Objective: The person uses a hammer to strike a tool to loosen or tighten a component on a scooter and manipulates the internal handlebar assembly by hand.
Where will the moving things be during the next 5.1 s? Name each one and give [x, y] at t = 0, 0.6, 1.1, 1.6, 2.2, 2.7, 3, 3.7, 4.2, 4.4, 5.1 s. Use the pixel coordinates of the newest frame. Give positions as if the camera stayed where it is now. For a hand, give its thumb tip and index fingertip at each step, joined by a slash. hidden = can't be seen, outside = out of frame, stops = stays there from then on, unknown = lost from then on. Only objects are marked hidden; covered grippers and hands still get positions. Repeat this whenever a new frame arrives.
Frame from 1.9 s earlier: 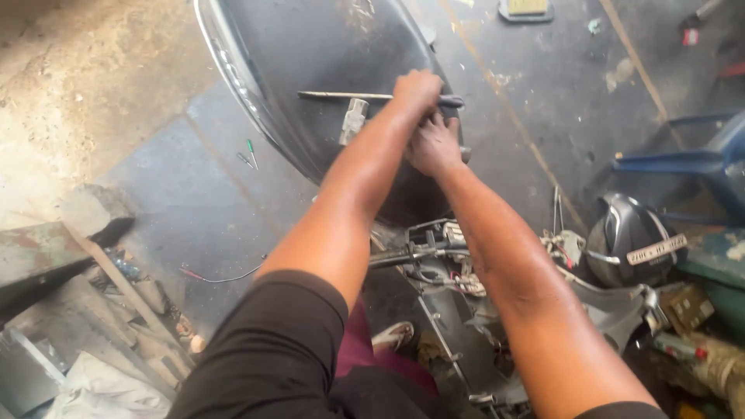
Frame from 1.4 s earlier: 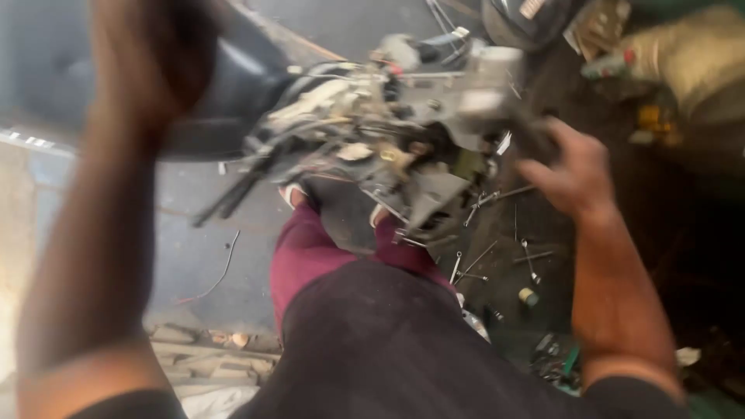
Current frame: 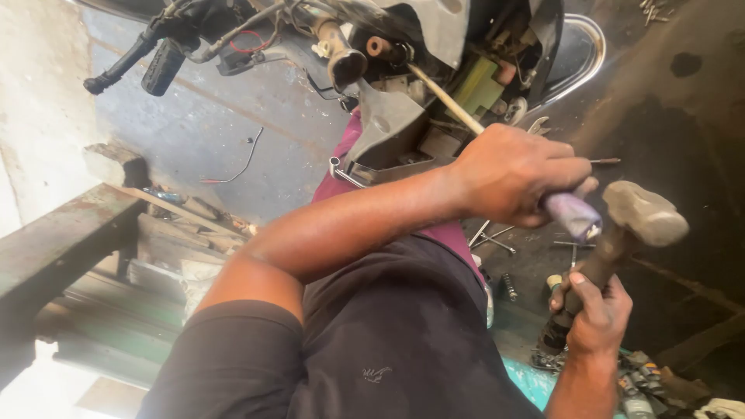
short-handled sledge hammer: [617, 242] [663, 251] [655, 232] [656, 234] [672, 212] [708, 243] [639, 146] [697, 190] [666, 177] [667, 198] [593, 233]
long screwdriver with purple handle: [501, 148] [513, 129] [518, 125] [520, 113] [526, 111] [528, 81] [509, 64] [525, 88] [517, 114] [502, 123] [484, 127]
left hand: [577, 206]/[575, 184] [580, 180]/[592, 155] [587, 178]/[590, 157] [594, 157]/[597, 134] [596, 161]/[601, 135] [609, 105]/[607, 83] [577, 83]/[572, 59] [605, 111]/[602, 89] [584, 160]/[592, 138] [564, 174]/[572, 151] [529, 200]/[550, 174]
right hand: [578, 276]/[576, 273] [618, 284]/[604, 279] [602, 256]/[607, 248] [606, 266]/[604, 257] [618, 243]/[612, 238] [681, 255]/[659, 247] [602, 206]/[617, 212] [652, 235]/[646, 233] [610, 218]/[607, 218] [617, 238]/[612, 237] [542, 246]/[555, 240]

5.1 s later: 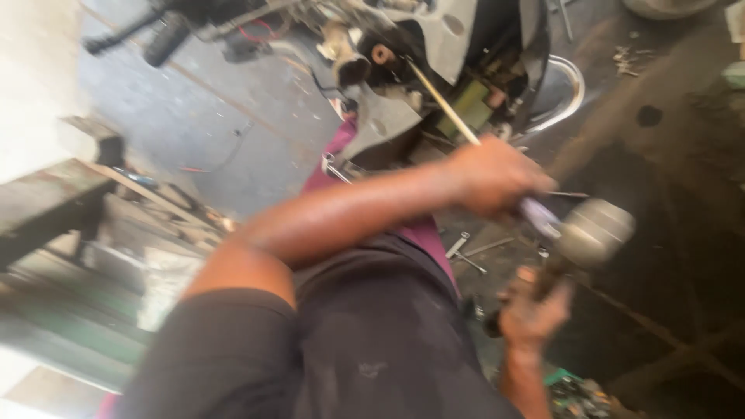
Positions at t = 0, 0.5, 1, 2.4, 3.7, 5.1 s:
short-handled sledge hammer: [570, 256] [619, 269] [538, 248] [560, 251] [583, 245] [637, 243]
long screwdriver with purple handle: [482, 149] [492, 146] [470, 142] [482, 139] [498, 132] [498, 129]
left hand: [517, 219]/[538, 197] [541, 200]/[546, 184] [499, 207]/[509, 187] [519, 211]/[528, 193] [546, 183]/[551, 169] [564, 192]/[550, 162]
right hand: [525, 265]/[535, 261] [567, 277]/[582, 274] [505, 271]/[527, 267] [530, 269]/[538, 259] [556, 266]/[550, 259] [603, 269]/[582, 265]

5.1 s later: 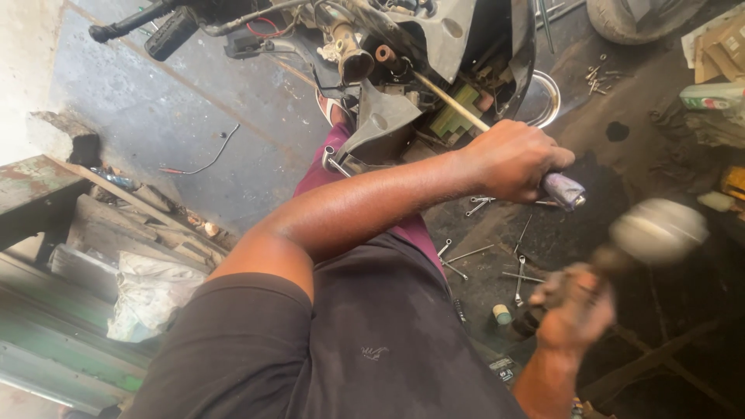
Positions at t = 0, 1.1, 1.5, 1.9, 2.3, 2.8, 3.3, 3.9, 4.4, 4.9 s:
short-handled sledge hammer: [623, 250] [640, 314] [546, 229] [568, 242] [537, 233] [568, 250] [578, 250] [671, 299] [577, 234] [569, 230]
long screwdriver with purple handle: [497, 137] [492, 148] [499, 132] [485, 144] [475, 131] [485, 141] [489, 128] [503, 117] [487, 144] [488, 145]
left hand: [557, 200]/[545, 171] [539, 203]/[537, 189] [536, 193]/[543, 178] [533, 199]/[530, 186] [511, 191]/[517, 177] [527, 197]/[523, 185] [534, 178]/[531, 167] [560, 160]/[555, 144] [542, 200]/[534, 184] [532, 200]/[528, 188]
right hand: [592, 274]/[570, 270] [565, 291]/[555, 277] [521, 256]/[512, 258] [544, 261]/[532, 264] [504, 254]/[509, 248] [541, 265]/[533, 267] [550, 268]/[540, 269] [643, 290]/[616, 268] [552, 255]/[540, 260] [545, 253]/[532, 258]

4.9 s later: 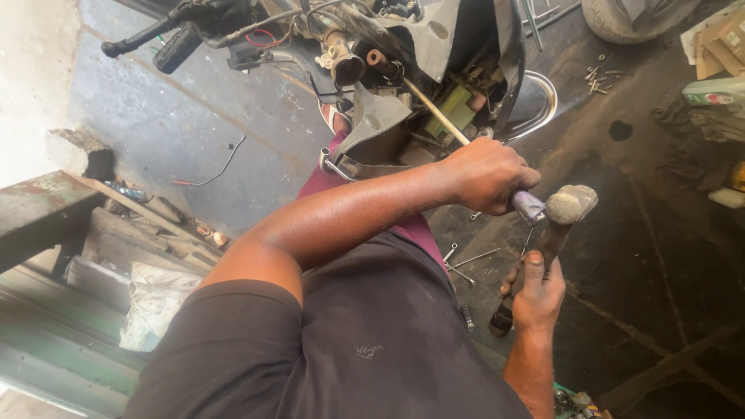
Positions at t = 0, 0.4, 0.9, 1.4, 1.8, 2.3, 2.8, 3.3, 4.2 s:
short-handled sledge hammer: [558, 229] [508, 231] [569, 260] [570, 257] [621, 334] [549, 238] [554, 239] [644, 340] [548, 237]
long screwdriver with purple handle: [473, 149] [459, 143] [476, 147] [470, 145] [470, 144] [472, 146] [466, 142] [464, 147] [467, 138]
left hand: [518, 200]/[513, 189] [486, 196]/[512, 182] [520, 203]/[517, 190] [510, 196]/[510, 184] [506, 194]/[510, 177] [519, 198]/[517, 185] [509, 196]/[507, 181] [502, 201]/[503, 188] [511, 190]/[506, 177]
right hand: [535, 252]/[524, 258] [484, 260]/[486, 257] [539, 275]/[525, 273] [542, 272]/[528, 271] [514, 271]/[509, 267] [523, 262]/[513, 263] [530, 260]/[518, 262] [588, 328]/[567, 293] [523, 260]/[517, 260]

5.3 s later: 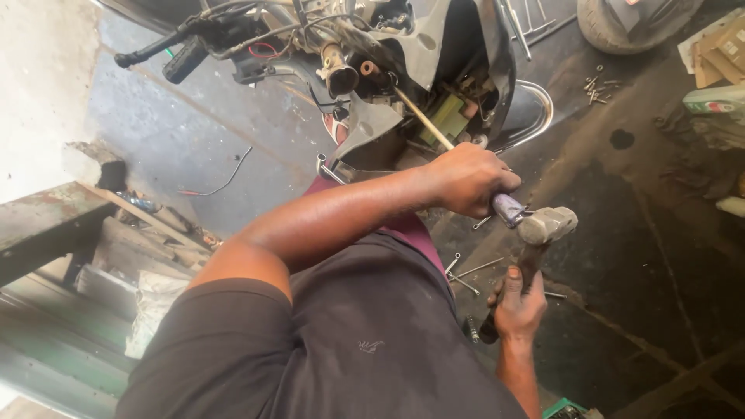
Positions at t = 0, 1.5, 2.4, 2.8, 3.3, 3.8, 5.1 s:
short-handled sledge hammer: [536, 247] [544, 245] [536, 246] [537, 246] [562, 243] [561, 243] [216, 139]
long screwdriver with purple handle: [459, 155] [456, 147] [454, 151] [455, 150] [474, 117] [444, 156] [245, 185]
left hand: [495, 206]/[495, 193] [498, 194]/[493, 182] [496, 203]/[494, 187] [495, 199]/[493, 185] [541, 149]/[528, 139] [478, 213]/[479, 201] [272, 168]/[264, 140]
right hand: [513, 267]/[509, 268] [523, 268]/[515, 273] [513, 266]/[507, 262] [515, 267]/[509, 267] [537, 266]/[532, 266] [537, 264]/[530, 268] [396, 88]/[400, 78]

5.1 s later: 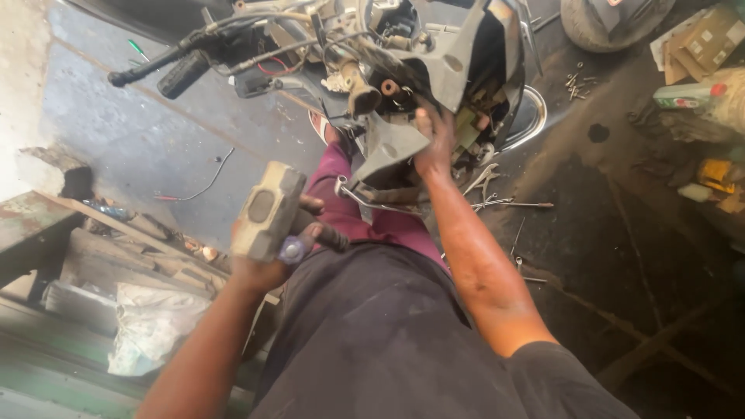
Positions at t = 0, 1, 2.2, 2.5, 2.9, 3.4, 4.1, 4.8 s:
short-handled sledge hammer: [275, 216] [318, 190] [185, 95] [155, 58] [126, 22] outside stops
long screwdriver with purple handle: [293, 248] [263, 189] hidden hidden hidden hidden hidden hidden
left hand: [318, 226]/[309, 197] [342, 202]/[339, 186] [218, 114]/[201, 102] unknown
right hand: [420, 112]/[420, 98] [426, 117]/[420, 104] [422, 115]/[421, 104] [432, 119]/[435, 108] [428, 118]/[433, 108] [418, 107]/[425, 95] [440, 140]/[437, 129] [413, 129]/[416, 109]

